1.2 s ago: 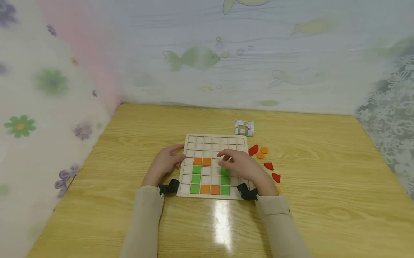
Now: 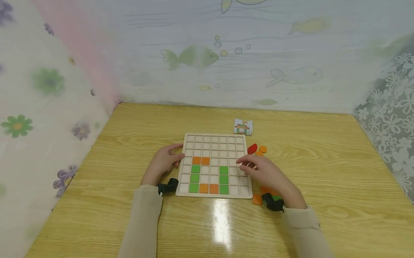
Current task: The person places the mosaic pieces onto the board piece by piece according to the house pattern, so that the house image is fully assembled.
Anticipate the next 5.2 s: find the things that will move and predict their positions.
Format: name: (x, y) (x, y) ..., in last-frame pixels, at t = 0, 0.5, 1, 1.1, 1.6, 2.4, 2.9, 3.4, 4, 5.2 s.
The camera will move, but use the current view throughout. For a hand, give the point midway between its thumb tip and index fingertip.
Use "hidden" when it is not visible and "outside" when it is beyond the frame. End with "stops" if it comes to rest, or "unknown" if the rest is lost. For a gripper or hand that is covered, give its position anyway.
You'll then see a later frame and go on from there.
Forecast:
orange square tile: (257, 199) (257, 199) (257, 199) (257, 199) (257, 196) (257, 185) (259, 176) (249, 171) (233, 167) (221, 164)
right hand: (237, 166) (245, 179) (253, 194) (253, 196) (253, 197) (252, 186) (252, 179) (243, 174) (229, 168) (219, 161)

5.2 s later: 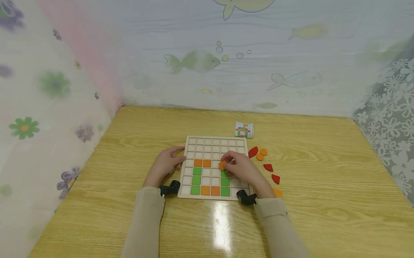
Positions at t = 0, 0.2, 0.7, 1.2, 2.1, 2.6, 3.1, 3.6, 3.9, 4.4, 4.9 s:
right hand: (220, 164) (219, 161) (218, 159) (216, 160) (215, 159) (226, 156) (235, 163) (245, 167) (250, 172) (259, 181) (261, 190)

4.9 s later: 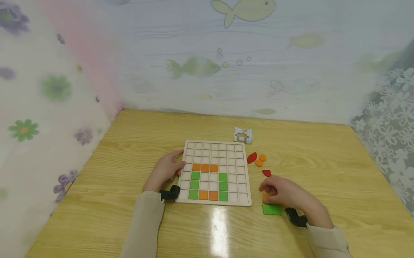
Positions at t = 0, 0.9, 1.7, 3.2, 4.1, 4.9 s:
orange square tile: (267, 198) (268, 195) (260, 187) (231, 174) (224, 169) (224, 169)
right hand: (260, 196) (263, 196) (257, 184) (230, 171) (224, 166) (223, 167)

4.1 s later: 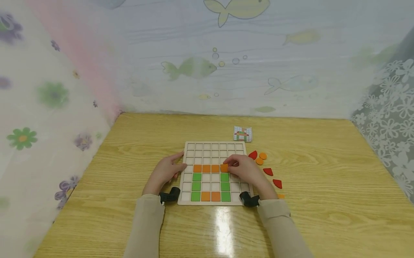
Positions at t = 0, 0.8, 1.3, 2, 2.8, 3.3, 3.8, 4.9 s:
right hand: (224, 166) (223, 167) (223, 168) (231, 161) (254, 164) (269, 172) (273, 181) (273, 178)

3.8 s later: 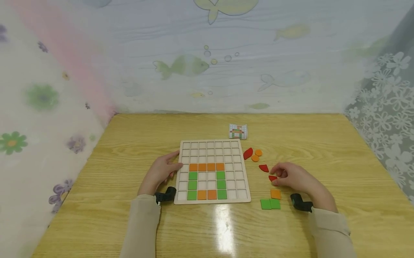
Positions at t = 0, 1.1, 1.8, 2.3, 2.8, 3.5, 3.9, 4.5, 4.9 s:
red quarter-circle tile: (273, 178) (272, 174) (274, 175) (265, 168) (241, 169) (217, 168) (206, 169) (197, 166) (188, 163)
right hand: (269, 178) (269, 175) (270, 178) (258, 170) (238, 169) (214, 167) (204, 168) (196, 164) (188, 161)

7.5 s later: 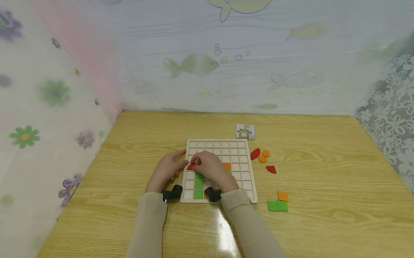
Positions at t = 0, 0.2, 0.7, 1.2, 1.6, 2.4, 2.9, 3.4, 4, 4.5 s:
right hand: (190, 166) (190, 166) (190, 161) (200, 163) (213, 163) (241, 160) (255, 159) (265, 163) (268, 168) (267, 166)

